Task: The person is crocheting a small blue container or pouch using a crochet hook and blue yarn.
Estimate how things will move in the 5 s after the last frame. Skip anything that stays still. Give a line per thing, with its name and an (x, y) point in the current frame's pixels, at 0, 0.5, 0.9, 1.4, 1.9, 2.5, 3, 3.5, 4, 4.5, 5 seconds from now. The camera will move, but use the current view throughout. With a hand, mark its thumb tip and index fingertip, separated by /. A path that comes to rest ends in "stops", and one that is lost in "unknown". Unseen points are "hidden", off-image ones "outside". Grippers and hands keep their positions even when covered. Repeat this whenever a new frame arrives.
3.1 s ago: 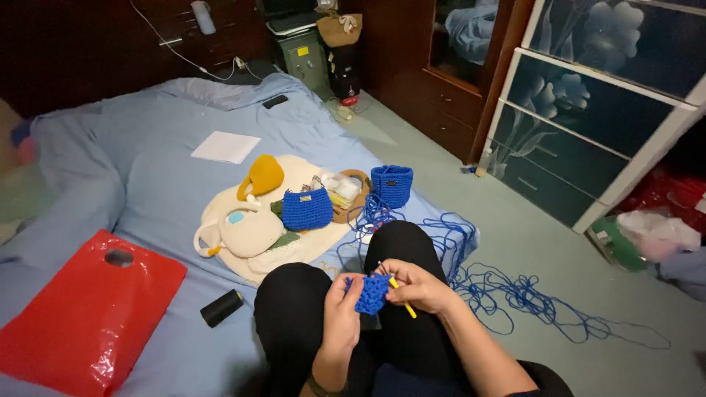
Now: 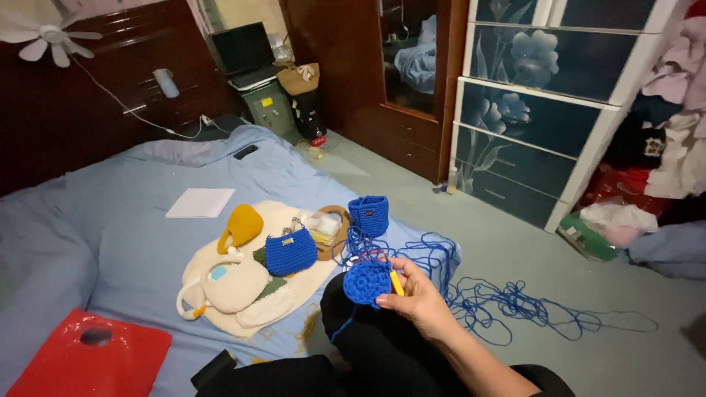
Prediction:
small round blue crochet piece: (366, 282) (361, 305) (353, 313) (358, 317) (355, 317) (357, 314) (359, 308) (361, 310) (359, 316) (375, 294) (362, 308)
yellow-handled crochet hook: (396, 282) (389, 292) (381, 303) (383, 297) (383, 302) (375, 314) (387, 303) (386, 303) (386, 307) (403, 288) (392, 298)
right hand: (376, 302)/(379, 265) (375, 306)/(373, 289) (368, 313)/(366, 290) (383, 300)/(371, 288) (385, 307)/(370, 291) (376, 317)/(359, 299) (385, 300)/(368, 276) (385, 301)/(368, 279) (385, 307)/(368, 284) (404, 291)/(387, 269) (395, 302)/(375, 284)

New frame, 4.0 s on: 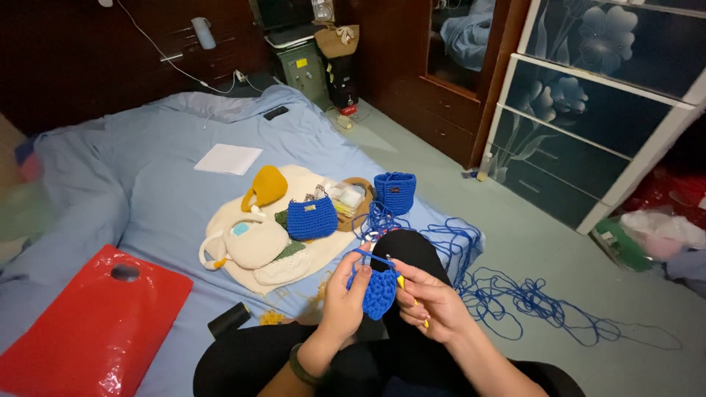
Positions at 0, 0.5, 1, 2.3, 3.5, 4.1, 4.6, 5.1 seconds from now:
small round blue crochet piece: (377, 292) (398, 274) (382, 285) (385, 282) (379, 287) (397, 266) (386, 291) (401, 290)
yellow-handled crochet hook: (405, 287) (426, 271) (413, 280) (414, 274) (409, 290) (414, 270) (409, 282) (431, 281)
left hand: (367, 266)/(371, 249) (398, 246)/(401, 228) (382, 254)/(387, 240) (398, 278)/(396, 234) (392, 294)/(402, 255) (404, 265)/(391, 233) (397, 286)/(404, 255) (412, 292)/(411, 284)
right hand: (404, 287)/(389, 262) (427, 275)/(412, 250) (416, 284)/(397, 263) (416, 275)/(399, 252) (429, 300)/(401, 283) (417, 273)/(411, 263) (438, 295)/(411, 274) (430, 287)/(419, 264)

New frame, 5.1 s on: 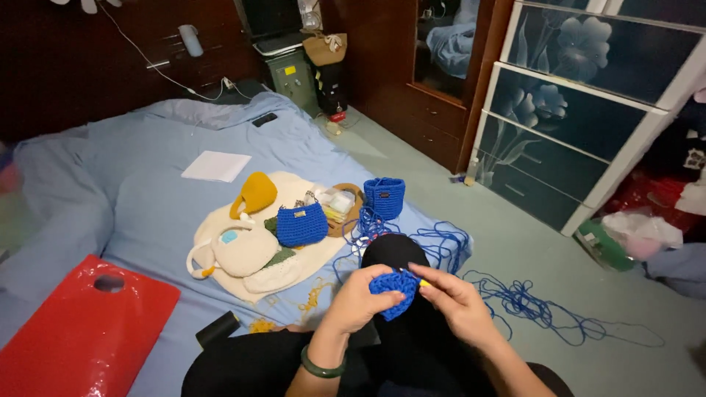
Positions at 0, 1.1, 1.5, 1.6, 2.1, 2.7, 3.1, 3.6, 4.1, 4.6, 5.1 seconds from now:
small round blue crochet piece: (394, 293) (406, 271) (389, 293) (388, 296) (384, 301) (388, 307) (395, 306) (394, 310) (396, 311) (402, 299) (385, 314)
yellow-handled crochet hook: (424, 283) (422, 280) (429, 288) (433, 290) (428, 299) (432, 302) (431, 307) (425, 308) (424, 296) (430, 288) (443, 315)
left hand: (405, 295)/(404, 287) (409, 280)/(408, 258) (401, 286)/(401, 271) (399, 289)/(397, 277) (395, 291)/(392, 287) (395, 296)/(393, 295) (402, 298)/(398, 297) (382, 303)/(399, 282) (409, 302)/(414, 275) (413, 288)/(407, 252) (399, 310)/(403, 297)
right hand: (422, 289)/(411, 267) (421, 285)/(415, 270) (423, 293)/(422, 283) (425, 297)/(423, 288) (429, 307)/(427, 302) (433, 312)/(432, 310) (436, 307)/(426, 306) (430, 312)/(408, 291) (428, 301)/(412, 282) (433, 294)/(430, 282) (449, 312)/(437, 313)

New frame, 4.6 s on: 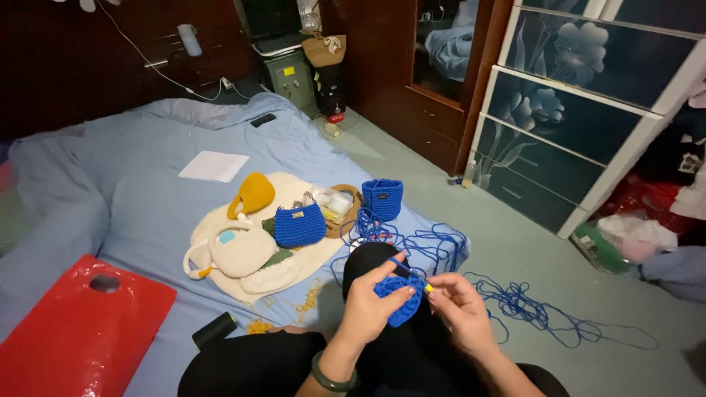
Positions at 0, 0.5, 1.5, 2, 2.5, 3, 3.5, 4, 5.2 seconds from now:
small round blue crochet piece: (400, 300) (384, 315) (394, 302) (399, 303) (385, 299) (386, 302) (390, 299) (393, 297) (384, 312)
yellow-handled crochet hook: (429, 289) (442, 316) (422, 292) (428, 294) (404, 290) (401, 284) (422, 297) (423, 301) (431, 309)
left hand: (412, 289)/(406, 253) (398, 311)/(402, 299) (393, 293)/(404, 267) (391, 276)/(395, 262) (388, 278)/(390, 262) (389, 287)/(390, 262) (403, 298)/(403, 279) (397, 299)/(396, 268) (391, 301)/(400, 287)
right hand: (432, 296)/(429, 283) (448, 314)/(436, 314) (429, 301)/(416, 287) (432, 300)/(416, 278) (425, 306)/(402, 287) (427, 296)/(404, 281) (423, 303)/(411, 281) (424, 307)/(408, 285) (436, 314)/(425, 304)

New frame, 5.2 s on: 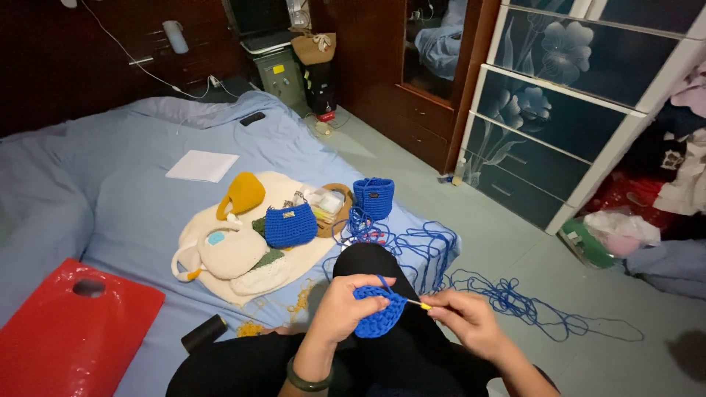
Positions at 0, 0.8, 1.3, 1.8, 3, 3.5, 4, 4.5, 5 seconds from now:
small round blue crochet piece: (378, 311) (392, 313) (391, 305) (383, 318) (395, 306) (390, 309) (406, 300) (389, 306) (394, 288)
yellow-handled crochet hook: (426, 307) (413, 305) (424, 293) (435, 316) (423, 291) (420, 298) (427, 289) (406, 295) (409, 292)
left hand: (386, 300)/(394, 285) (400, 305)/(406, 272) (397, 289)/(391, 254) (397, 309)/(406, 295) (401, 314)/(402, 283) (392, 309)/(399, 267) (402, 290)/(405, 264) (382, 276)/(392, 270) (399, 288)/(390, 262)
right hand: (431, 312)/(420, 302) (418, 306)/(400, 288) (422, 299)/(419, 283) (439, 312)/(428, 319) (428, 297)/(413, 278) (426, 302)/(410, 287) (429, 295)/(414, 268) (425, 308)/(405, 293) (414, 298)/(405, 284)

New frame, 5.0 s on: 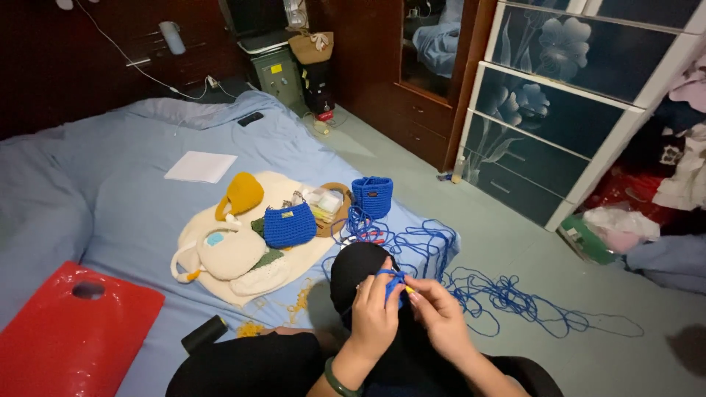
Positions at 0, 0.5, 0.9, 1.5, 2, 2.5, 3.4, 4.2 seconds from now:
small round blue crochet piece: (394, 286) (381, 304) (393, 304) (398, 303) (386, 304) (384, 308) (398, 308) (398, 310)
yellow-handled crochet hook: (409, 289) (401, 296) (416, 294) (412, 292) (426, 297) (426, 307) (421, 293) (421, 300)
left hand: (398, 285)/(390, 259) (383, 284)/(394, 279) (400, 300)/(400, 292) (400, 293)/(404, 265) (391, 293)/(397, 273) (391, 297)/(398, 292) (402, 292)/(395, 259) (403, 304)/(408, 279)
right hand: (413, 295)/(405, 281) (424, 310)/(401, 288) (418, 302)/(404, 274) (413, 295)/(402, 282) (420, 302)/(415, 292) (429, 308)/(418, 302) (419, 300)/(415, 286) (427, 303)/(411, 288)

